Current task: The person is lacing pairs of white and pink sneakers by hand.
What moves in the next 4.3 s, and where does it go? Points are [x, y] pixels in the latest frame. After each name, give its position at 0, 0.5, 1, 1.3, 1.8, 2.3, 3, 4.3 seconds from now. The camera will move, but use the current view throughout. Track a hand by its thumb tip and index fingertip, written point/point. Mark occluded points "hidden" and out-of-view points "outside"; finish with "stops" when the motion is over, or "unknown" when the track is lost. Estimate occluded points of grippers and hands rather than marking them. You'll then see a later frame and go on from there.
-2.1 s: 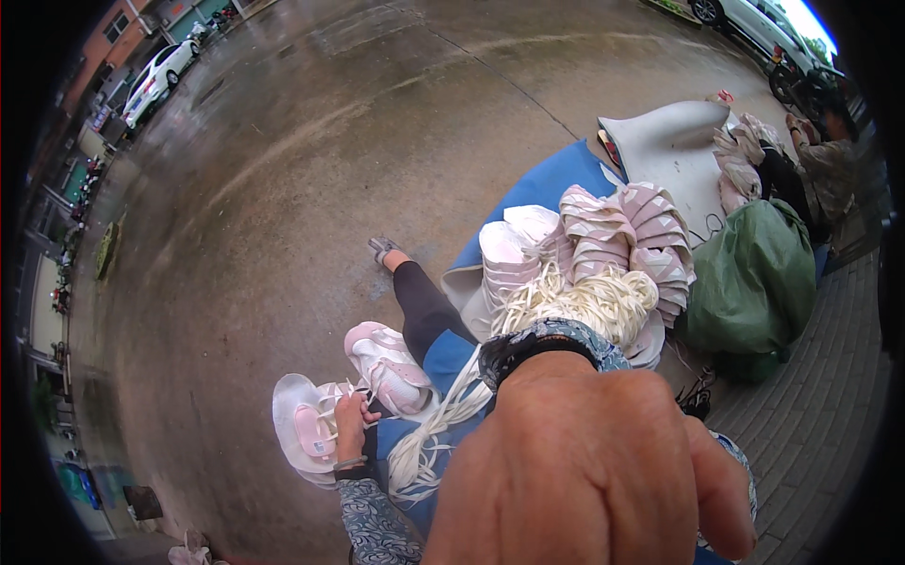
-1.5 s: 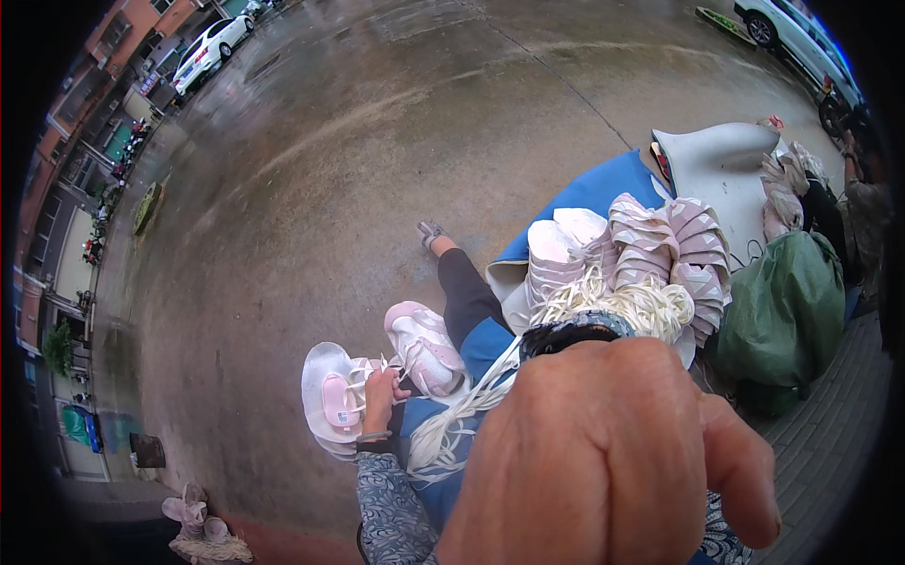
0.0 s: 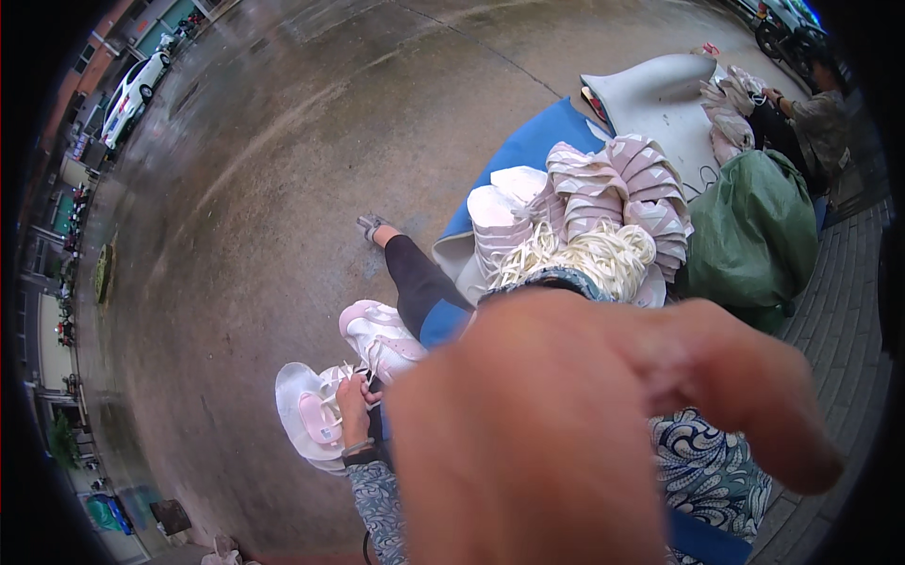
left hand: [371, 382]/[376, 386] [383, 384]/[387, 388] [377, 372]/[381, 376] [375, 360]/[380, 364] [366, 373]/[372, 377] [369, 367]/[377, 371] stops
right hand: [763, 398]/outside [647, 544]/[608, 545] unknown

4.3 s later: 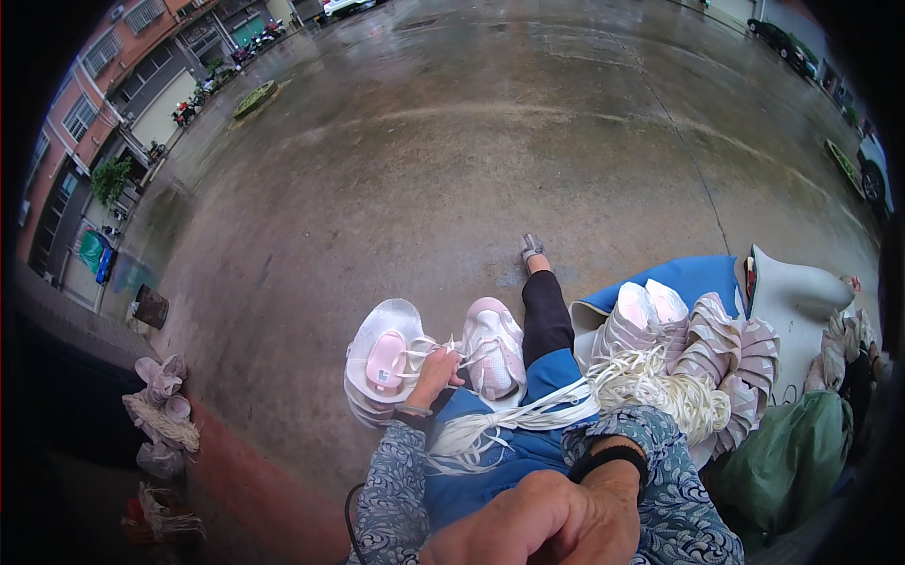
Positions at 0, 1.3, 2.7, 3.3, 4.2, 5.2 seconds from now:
right hand: outside [605, 520]/outside outside outside outside outside

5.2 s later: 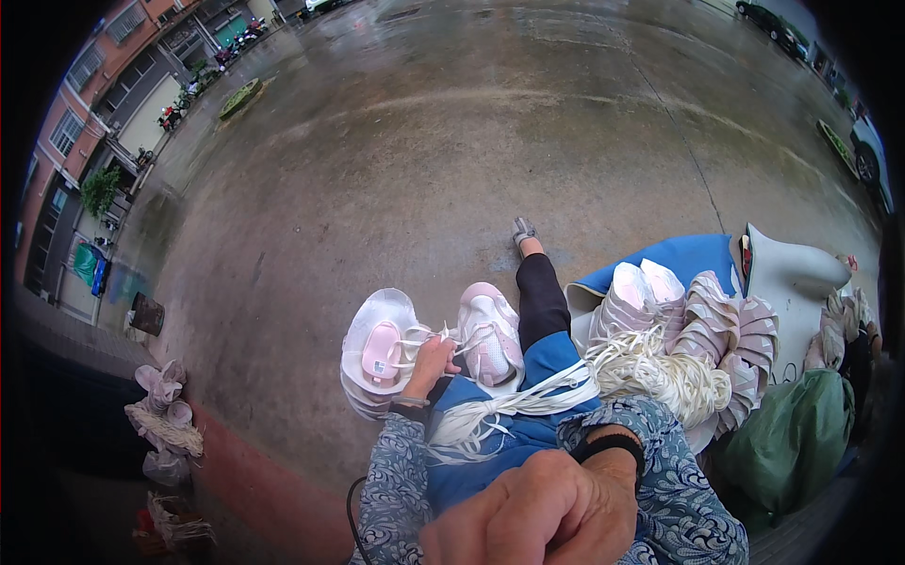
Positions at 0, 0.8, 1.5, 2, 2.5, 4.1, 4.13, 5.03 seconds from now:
left hand: [451, 340]/[457, 348] [452, 340]/[456, 348] [452, 340]/[456, 348] [453, 340]/[456, 348] [453, 341]/[457, 348] [452, 339]/[455, 347] [452, 339]/[455, 346] [428, 337]/[440, 346]
right hand: outside outside outside outside outside [742, 390]/[627, 472] [759, 406]/[643, 477] [535, 323]/[535, 325]

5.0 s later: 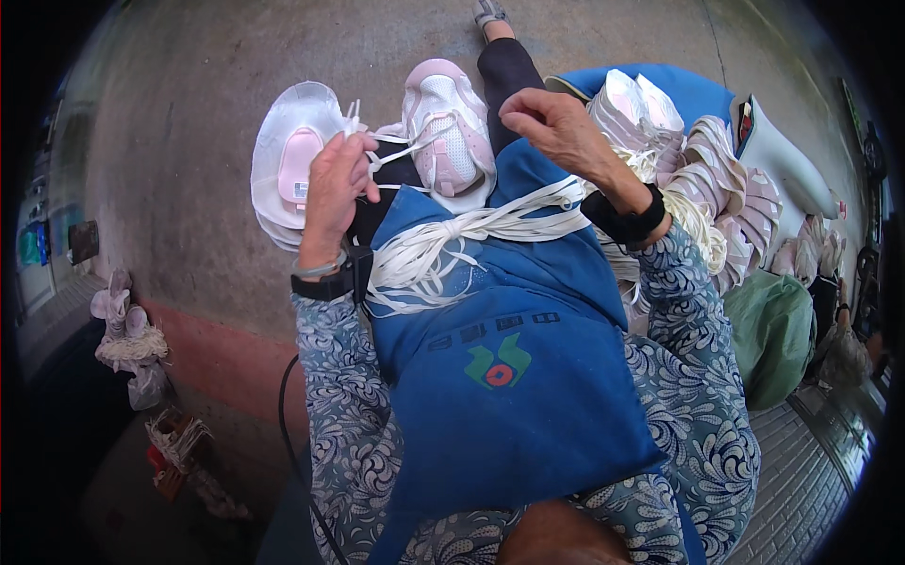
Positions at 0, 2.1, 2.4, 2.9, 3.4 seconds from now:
white shoelace: [389, 148] [399, 152] [400, 141] [400, 166] [390, 164]
left hand: [358, 136]/[376, 146] [351, 137]/[369, 135] [389, 149]/[417, 147] [381, 168]/[407, 143] [382, 176]/[411, 149]
right hand: [513, 113]/[511, 115] [642, 47]/[626, 32] [453, 121]/[430, 119] [395, 181]/[389, 186] [408, 151]/[402, 166]

